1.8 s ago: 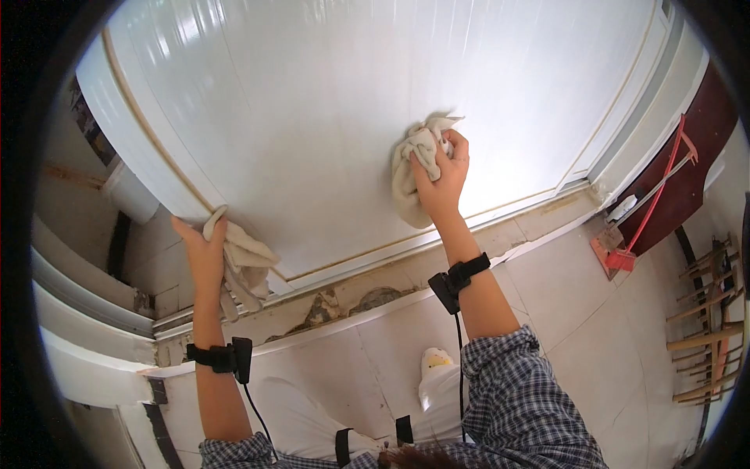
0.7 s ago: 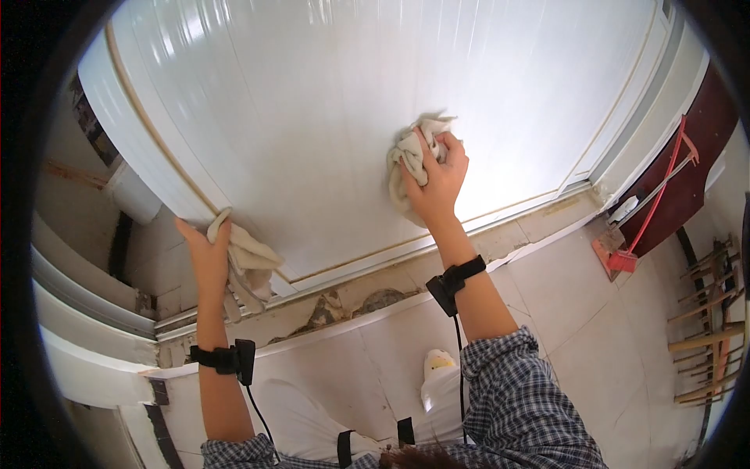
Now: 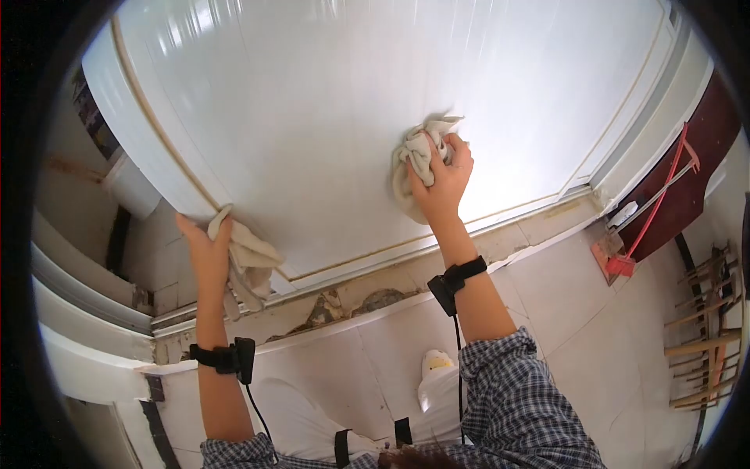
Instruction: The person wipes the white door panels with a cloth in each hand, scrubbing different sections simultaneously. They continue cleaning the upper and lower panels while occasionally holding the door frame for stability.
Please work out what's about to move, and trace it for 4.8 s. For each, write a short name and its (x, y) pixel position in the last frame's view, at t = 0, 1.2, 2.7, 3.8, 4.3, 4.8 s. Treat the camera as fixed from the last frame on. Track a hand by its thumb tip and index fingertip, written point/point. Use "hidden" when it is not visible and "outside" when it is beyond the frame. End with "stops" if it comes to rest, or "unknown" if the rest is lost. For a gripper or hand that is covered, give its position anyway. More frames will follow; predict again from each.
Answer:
beige cleaning cloth: (418, 162) (419, 159) (395, 158) (404, 185) (415, 218) (401, 90)
right hand: (410, 163)/(421, 133) (409, 162)/(421, 131) (390, 168)/(391, 135) (405, 202)/(394, 193) (389, 244)/(380, 240) (393, 101)/(386, 61)

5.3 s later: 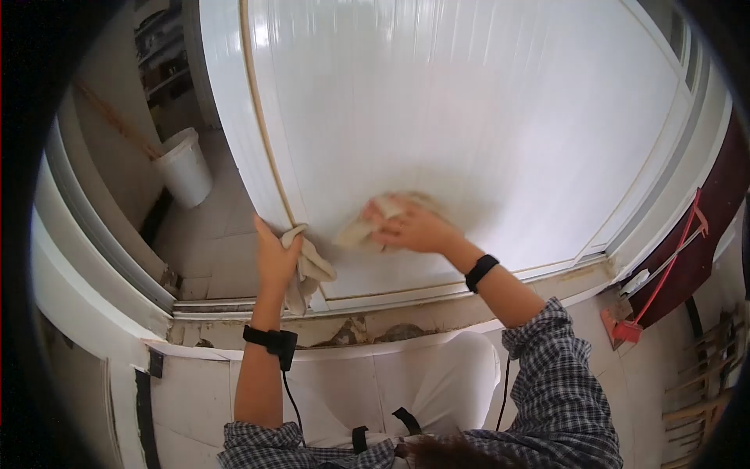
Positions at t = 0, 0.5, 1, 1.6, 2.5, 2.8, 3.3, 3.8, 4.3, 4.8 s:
beige cleaning cloth: (381, 217) (457, 71) (452, 88) (440, 100) (442, 90) (440, 100) (440, 125) (455, 123) (426, 138) (558, 77)
right hand: (394, 239)/(376, 235) (444, 74)/(468, 31) (448, 92)/(445, 53) (436, 106)/(436, 67) (440, 91)/(438, 57) (439, 99)/(436, 68) (437, 130)/(434, 98) (449, 111)/(465, 76) (383, 152)/(369, 132) (561, 70)/(572, 45)

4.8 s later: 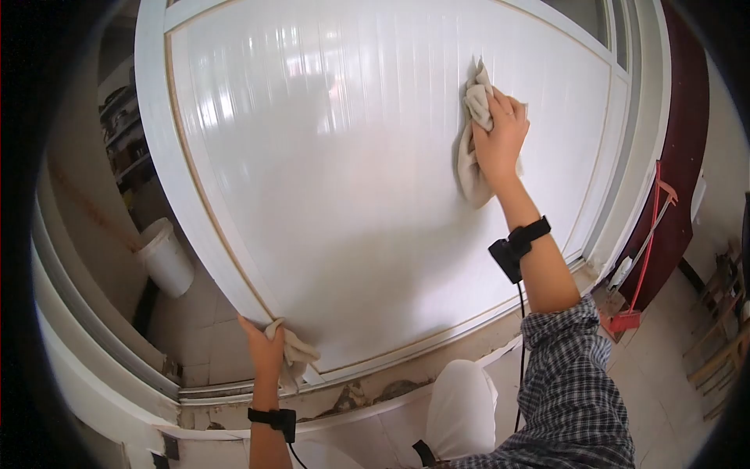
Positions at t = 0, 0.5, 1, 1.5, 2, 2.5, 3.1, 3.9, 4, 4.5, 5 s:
beige cleaning cloth: (475, 129) (477, 128) (476, 141) (474, 186) (460, 139) (464, 149) (464, 135) (461, 143) (462, 131) (410, 156) (387, 50)
right hand: (476, 121)/(481, 91) (476, 127)/(475, 96) (477, 140)/(476, 109) (477, 187)/(474, 155) (460, 133)/(464, 104) (468, 140)/(463, 113) (470, 126)/(465, 97) (467, 130)/(460, 105) (465, 115)/(459, 89) (394, 182)/(366, 166) (376, 21)/outside

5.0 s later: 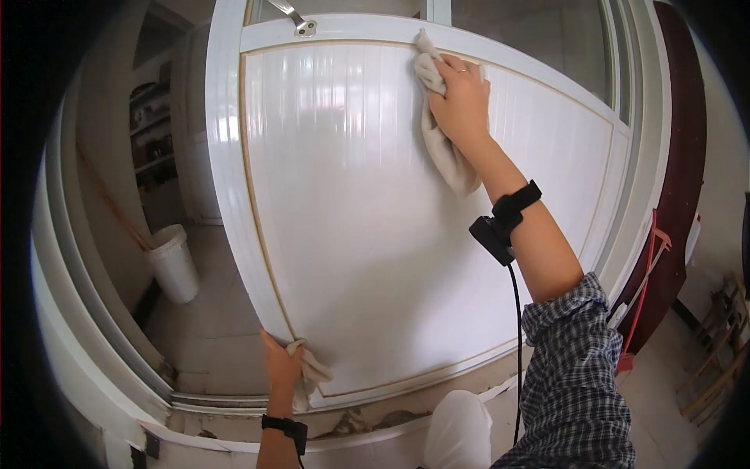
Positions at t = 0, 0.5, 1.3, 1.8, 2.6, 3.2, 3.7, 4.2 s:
beige cleaning cloth: (438, 117) (436, 114) (438, 115) (431, 102) (432, 104) (436, 135) (430, 111) (440, 121)
right hand: (434, 92)/(429, 63) (432, 95)/(422, 69) (440, 96)/(428, 72) (431, 78)/(420, 52) (428, 81)/(421, 57) (437, 118)/(430, 93) (428, 87)/(421, 63) (432, 112)/(428, 89)

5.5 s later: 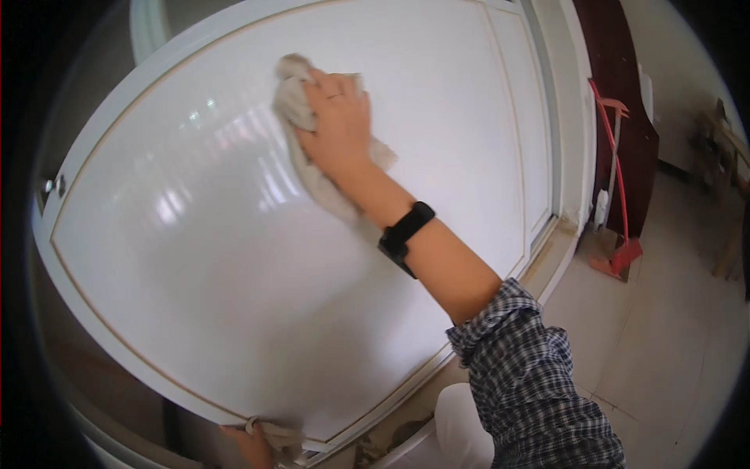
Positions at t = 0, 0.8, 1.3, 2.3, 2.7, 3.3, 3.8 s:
beige cleaning cloth: (307, 131) (295, 156) (267, 170) (274, 169) (298, 170) (281, 178) (282, 183)
beige cleaning cloth: (281, 439) (324, 411) (350, 384) (347, 383) stops
left hand: (254, 423)/(219, 418) (305, 398)/(264, 401) (334, 373)/(294, 377) (332, 372)/(292, 376) stops
right hand: (298, 126)/(302, 90) (277, 135)/(276, 107) (249, 159)/(234, 135) (252, 156)/(236, 130) (275, 128)/(268, 115) (259, 157)/(245, 138) (262, 163)/(247, 148)

